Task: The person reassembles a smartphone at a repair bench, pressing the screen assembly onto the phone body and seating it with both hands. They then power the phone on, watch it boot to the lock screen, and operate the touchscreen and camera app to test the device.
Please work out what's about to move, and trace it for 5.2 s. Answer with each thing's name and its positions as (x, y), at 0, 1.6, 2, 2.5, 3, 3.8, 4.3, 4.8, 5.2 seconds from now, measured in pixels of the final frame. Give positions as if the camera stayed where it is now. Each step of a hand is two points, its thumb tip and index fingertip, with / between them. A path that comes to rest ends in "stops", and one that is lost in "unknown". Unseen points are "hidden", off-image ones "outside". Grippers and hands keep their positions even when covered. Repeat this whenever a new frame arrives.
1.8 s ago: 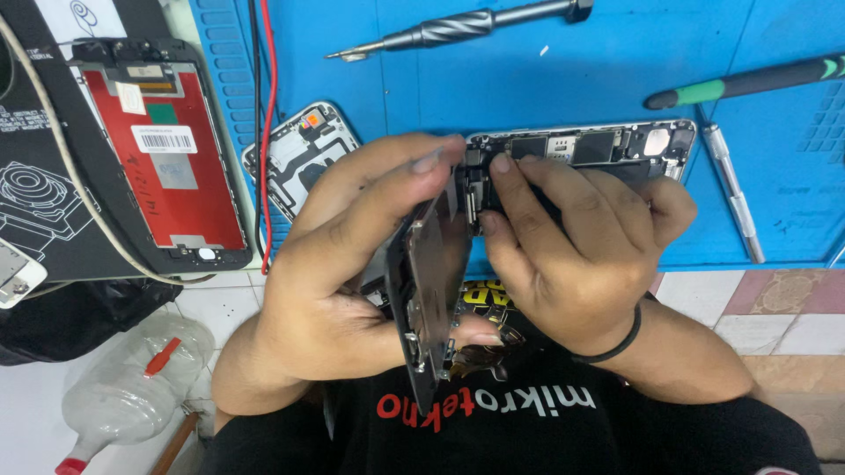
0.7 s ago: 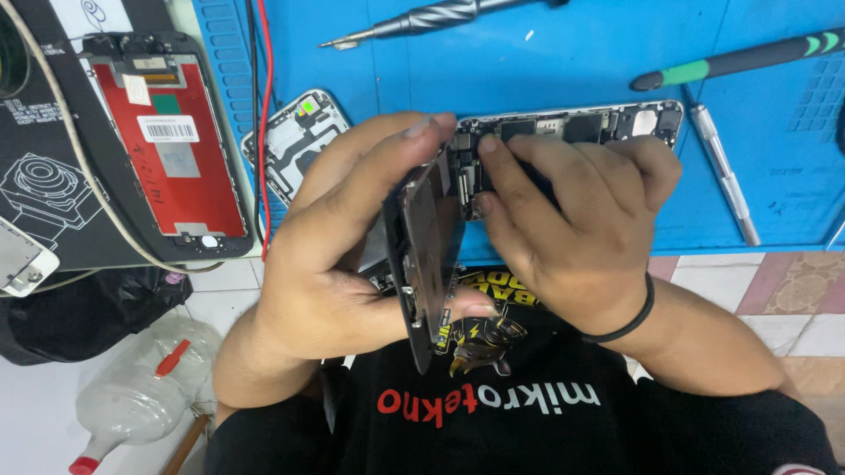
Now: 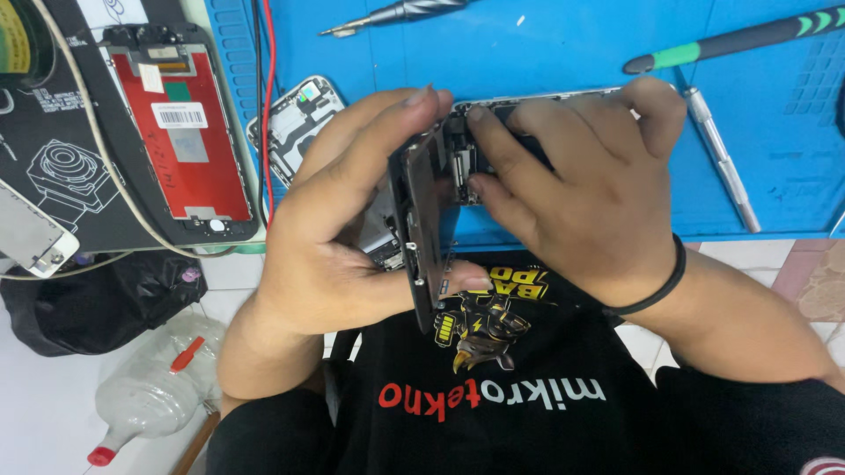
smartphone with black screen: (502, 158) (494, 159) (505, 162) (571, 160) (568, 138) (554, 142) (537, 147) (557, 183) (562, 183)
left hand: (479, 287)/(427, 100) (477, 271)/(422, 89) (479, 250)/(425, 77) (497, 230)/(502, 100) (533, 206)/(574, 72) (466, 190)/(538, 40) (473, 210)/(499, 33) (518, 287)/(430, 130) (539, 272)/(552, 209)
right hand: (480, 174)/(478, 116) (482, 180)/(483, 124) (482, 197)/(485, 125) (653, 205)/(683, 115) unknown

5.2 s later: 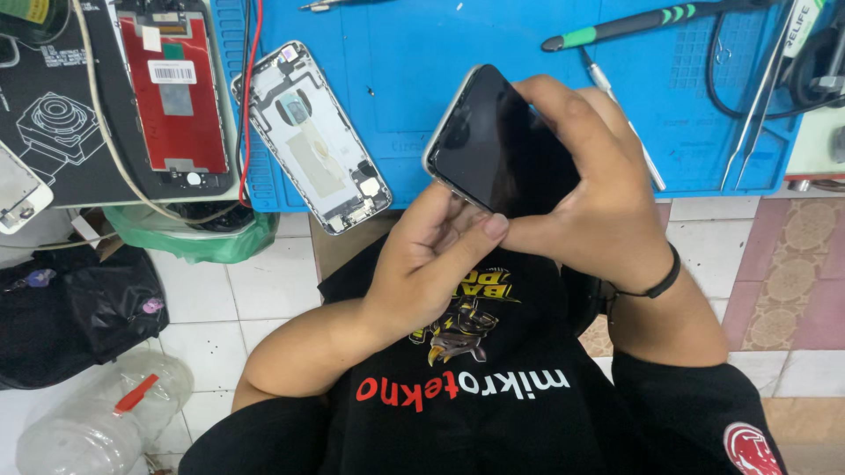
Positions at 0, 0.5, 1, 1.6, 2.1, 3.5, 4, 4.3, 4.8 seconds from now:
smartphone with black screen: (504, 148) (518, 151) (565, 136) (542, 142) (525, 133) (500, 105) (498, 101) (495, 104) (492, 105)
empty silver phone housing: (312, 137) (312, 137) (312, 137) (305, 137) (272, 117) (269, 109) stops
left hand: (491, 232)/(499, 174) (504, 244)/(501, 178) (433, 256)/(370, 250) (398, 200)/(283, 193) (358, 184)/(244, 173) (391, 97)/(493, 92) (387, 88)/(502, 97) (383, 100)/(500, 167) (376, 96)/(502, 162)
right hand: (486, 218)/(525, 95) (491, 226)/(538, 97) (527, 221)/(591, 88) (518, 220)/(566, 89) (507, 200)/(544, 85) (475, 170)/(557, 64) (477, 173)/(543, 51) (477, 175)/(542, 59) (478, 175)/(546, 59)

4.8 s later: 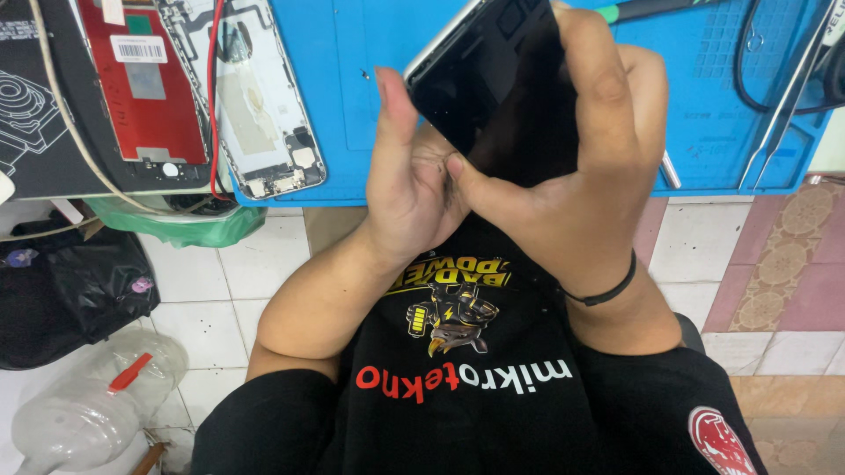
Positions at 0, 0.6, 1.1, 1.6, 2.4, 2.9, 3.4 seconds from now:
smartphone with black screen: (499, 92) (496, 93) (499, 94) (513, 118) (535, 157) (538, 167) (534, 171)
left hand: (371, 79)/(508, 154) (369, 88)/(519, 94) (372, 90)/(525, 90) (463, 196)/(524, 57) (506, 259)/(533, 64) (509, 270)/(521, 62) (498, 269)/(521, 73)
right hand: (481, 167)/(564, 45) (481, 171)/(560, 38) (459, 177)/(568, 45) (486, 235)/(556, 46) (530, 261)/(561, 141) (526, 256)/(554, 147) (517, 259)/(546, 151)

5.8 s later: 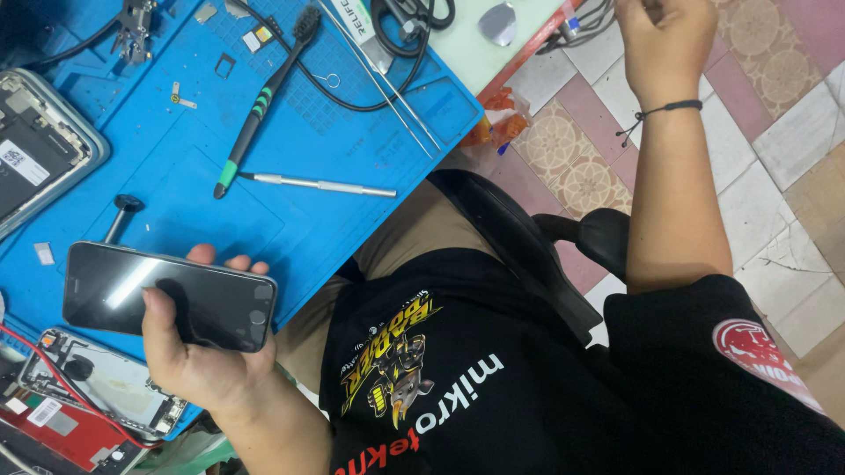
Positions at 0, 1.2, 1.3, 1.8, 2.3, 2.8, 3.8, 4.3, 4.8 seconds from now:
smartphone with black screen: (169, 296) (241, 214) (243, 216) (258, 218) (259, 230) (238, 225) (258, 200) stops
white charging cable: hidden (499, 108) (497, 109) (503, 113) (501, 127) (477, 61) (500, 25) stops
left hand: (139, 303)/(185, 264) (283, 215)/(229, 182) (287, 215)/(235, 182) (306, 213)/(269, 184) (307, 221)/(299, 190) (259, 215)/(256, 185) (288, 196)/(289, 171) (302, 192)/(297, 171) (297, 198)/(222, 159)
right hand: outside (425, 166)/(425, 148) (420, 160)/(424, 141) (420, 157)/(431, 138) (415, 176)/(428, 158) (417, 215)/(413, 212) (356, 183)/(341, 162) (364, 185)/(341, 170) (362, 191)/(339, 176)

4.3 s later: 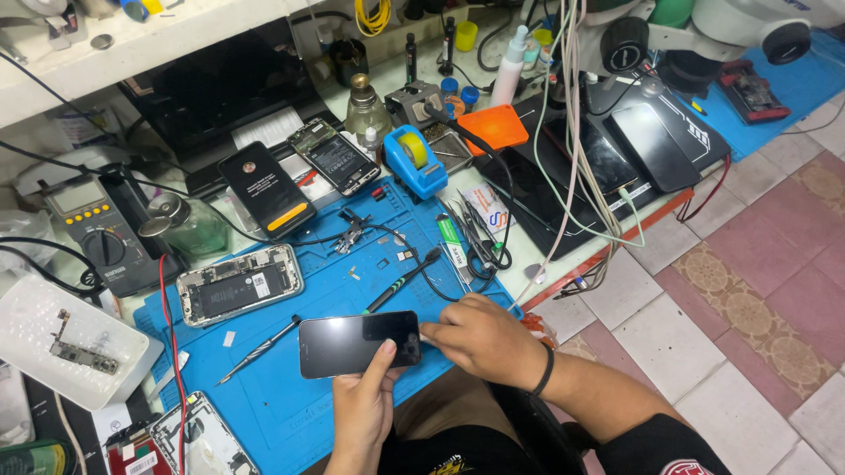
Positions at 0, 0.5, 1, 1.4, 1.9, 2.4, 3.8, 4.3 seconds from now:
smartphone with black screen: (359, 343) (356, 348) (348, 323) (356, 321) (357, 311) (361, 305) (357, 353) (367, 395)
white charging cable: (535, 277) (536, 275) (534, 269) (532, 268) (543, 255) (535, 269) (534, 268) (517, 290)
left hand: (387, 345)/(387, 331) (384, 348)/(343, 312) (322, 315)/(342, 281) (315, 315)/(352, 274) (288, 324)/(352, 266) (277, 333)/(361, 262) (301, 368)/(340, 307) (356, 435)/(359, 411)
right hand: (436, 347)/(424, 333) (434, 350)/(423, 336) (428, 348)/(421, 332) (429, 347)/(431, 341) (445, 338)/(441, 333) (450, 344)/(447, 338) (424, 380)/(410, 324) (418, 420)/(392, 350)

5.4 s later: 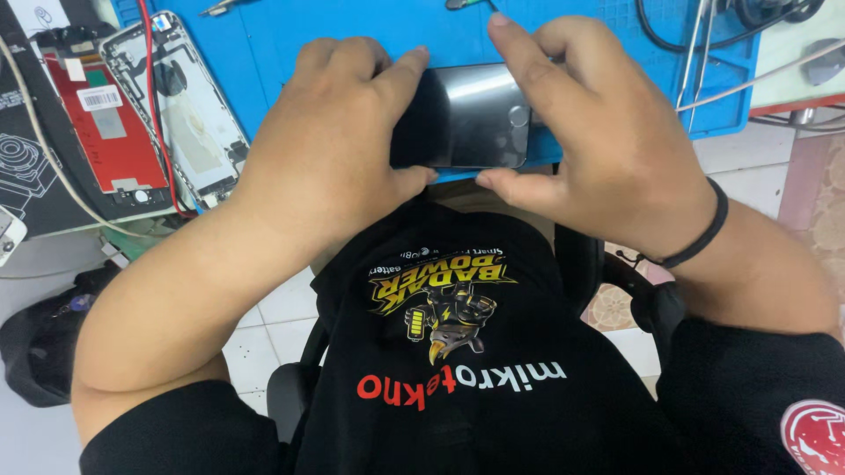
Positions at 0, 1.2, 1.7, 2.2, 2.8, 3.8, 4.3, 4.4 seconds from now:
smartphone with black screen: (452, 116) (440, 127) (439, 128) (442, 132) (435, 130) (421, 119) (413, 123) (413, 124)
left hand: (417, 177)/(419, 55) (391, 196)/(381, 54) (391, 199)/(379, 57) (387, 204)/(378, 61) (391, 200)/(380, 64) (375, 171)/(365, 58) stops
right hand: (497, 186)/(498, 35) (499, 137)/(475, 87) (511, 133)/(479, 96) (496, 143)/(474, 93) (485, 166)/(475, 111) (390, 106)/(382, 76) stops

